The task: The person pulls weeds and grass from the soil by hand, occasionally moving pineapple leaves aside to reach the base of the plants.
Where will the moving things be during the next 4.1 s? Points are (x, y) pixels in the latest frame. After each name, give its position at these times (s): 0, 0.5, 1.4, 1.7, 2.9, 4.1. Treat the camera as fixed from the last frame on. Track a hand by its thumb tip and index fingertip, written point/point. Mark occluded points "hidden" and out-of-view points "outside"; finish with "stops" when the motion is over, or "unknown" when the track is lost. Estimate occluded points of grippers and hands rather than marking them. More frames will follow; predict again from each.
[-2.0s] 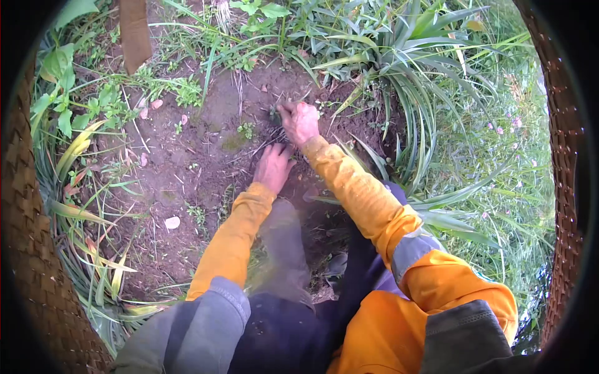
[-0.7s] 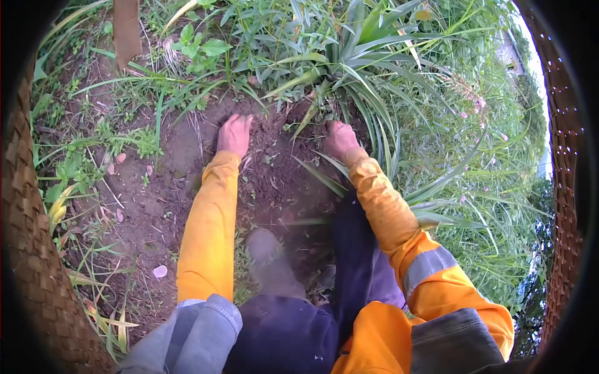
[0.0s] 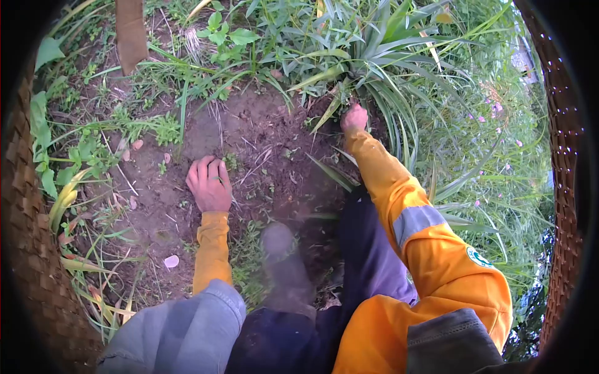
bushy narrow-leaved weed: (304, 39) (304, 39) (304, 39) (304, 39) (322, 21) (310, 39)
right hand: (347, 110)/(347, 110) (365, 112)/(368, 116) (361, 121)/(364, 120) (330, 116)/(333, 118) (298, 66)/(309, 61) (289, 79)/(288, 76)

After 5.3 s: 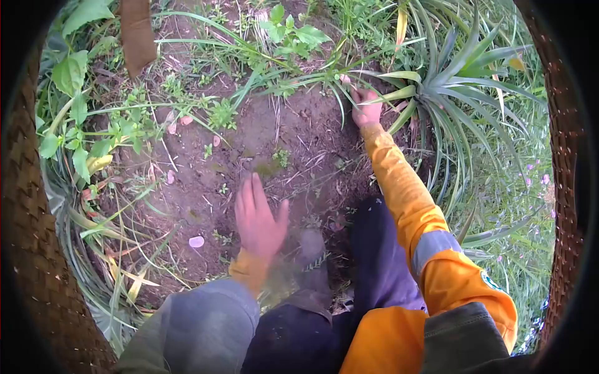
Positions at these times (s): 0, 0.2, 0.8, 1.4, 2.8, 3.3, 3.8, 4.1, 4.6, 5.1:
broad-leaved weed with grass blades: (292, 37) (292, 37) (373, 50) hidden hidden hidden hidden hidden hidden hidden
bunch of green grass: (342, 51) (342, 51) (342, 51) (315, 46) (290, 56) (324, 45) (350, 72) (260, 169) (228, 182) (258, 210)
left hand: (285, 202)/(255, 175) (329, 93)/(284, 63) (343, 84)/(338, 79) (320, 59)/(324, 81) (294, 84)/(284, 75) (320, 64)/(317, 57) (341, 107)/(340, 98) (310, 192)/(312, 188) (246, 220)/(217, 223) (264, 189)/(253, 163)
right hand: (350, 90)/(354, 93) (347, 117)/(347, 114) (347, 88)/(343, 88) (345, 80)/(343, 92) (359, 69)/(359, 67) (355, 74)/(359, 70) (342, 92)/(345, 80) (289, 174)/(292, 171) (310, 195)/(306, 186) (276, 198)/(273, 185)

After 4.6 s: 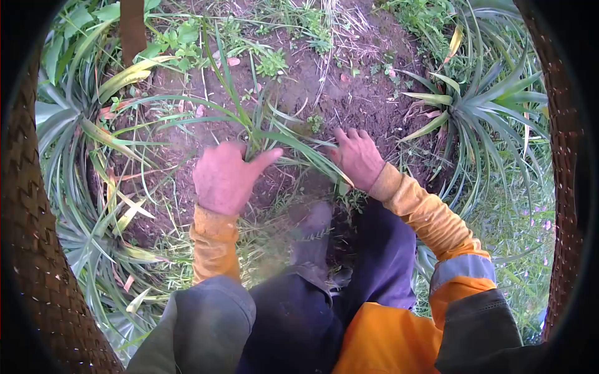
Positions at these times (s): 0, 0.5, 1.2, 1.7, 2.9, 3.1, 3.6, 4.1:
bunch of green grass: (257, 131) (276, 169) (295, 207) stops
small leafy weed: (271, 63) (271, 63) (280, 80) (281, 73) hidden hidden hidden hidden
left hand: (274, 162)/(240, 161) (294, 144)/(291, 115) (250, 95)/(244, 88) (247, 46)/(236, 38) (262, 50)/(250, 44) (278, 69)/(272, 69) (330, 28)/(300, 5) (315, 16)/(308, 22)
right hand: (337, 162)/(335, 153) (310, 150)/(309, 137) (279, 80)/(274, 70) (278, 80)/(287, 68) (312, 51)/(332, 34) (321, 48)/(323, 42) (346, 110)/(353, 105) (337, 59)/(343, 60)

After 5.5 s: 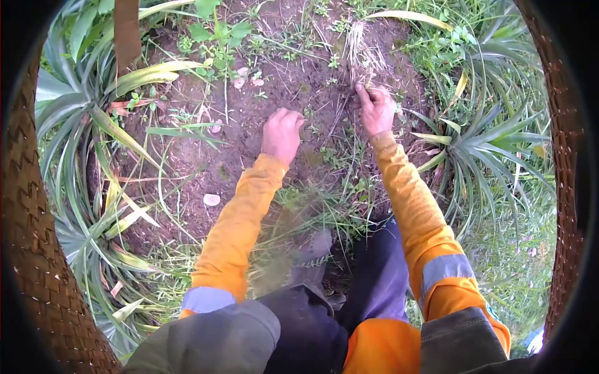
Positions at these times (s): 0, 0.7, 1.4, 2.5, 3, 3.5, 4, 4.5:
long grass stalk: hidden hidden hidden hidden hidden hidden (191, 134) (275, 162)
left hand: (302, 123)/(301, 120) (270, 252)/(276, 221) (252, 265)/(238, 248) (238, 202)/(230, 205) (150, 108)/(141, 117) (165, 81)/(159, 85) (153, 100)/(164, 103) (261, 271)/(245, 257)
right hand: (358, 86)/(358, 93) (320, 206)/(315, 174) (321, 283)/(333, 267) (346, 168)/(356, 142) stops

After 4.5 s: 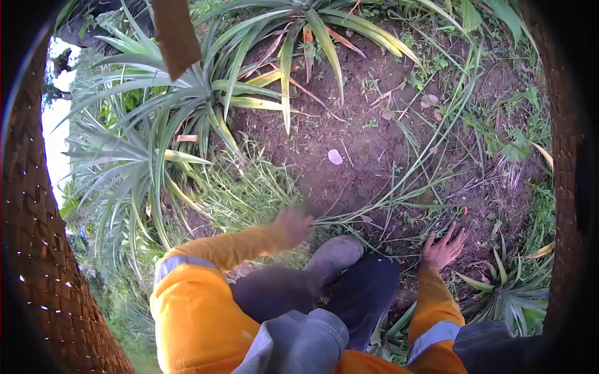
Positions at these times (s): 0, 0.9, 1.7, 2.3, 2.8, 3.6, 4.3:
left hand: (314, 238)/(312, 217) (311, 49)/(318, 57) (339, 39)/(326, 33) (321, 63)/(314, 59) (305, 69)/(300, 61) (318, 67)/(311, 56) (352, 115)/(356, 104)

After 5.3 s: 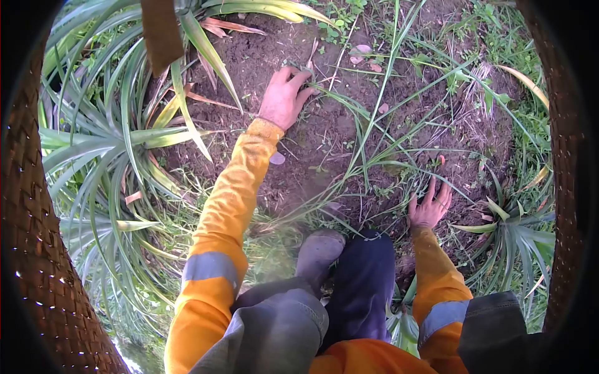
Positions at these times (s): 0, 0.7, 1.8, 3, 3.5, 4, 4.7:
long grass stalk: (360, 150) (360, 150) (407, 174) hidden hidden hidden hidden
small green fern: hidden hidden hidden hidden (521, 176) (521, 176) (495, 195)
left hand: (311, 91)/(309, 72) (342, 69)/(338, 58) (344, 205)/(343, 178) (333, 103)/(343, 84) (381, 63)/(382, 58) (484, 166)/(490, 168) (475, 119)/(472, 119)
right hand: (414, 193)/(435, 175) (413, 192)/(435, 176) (412, 192)/(435, 177) (425, 281)/(429, 266) (478, 177)/(499, 179) (497, 189)/(505, 192) (497, 194)/(496, 193)

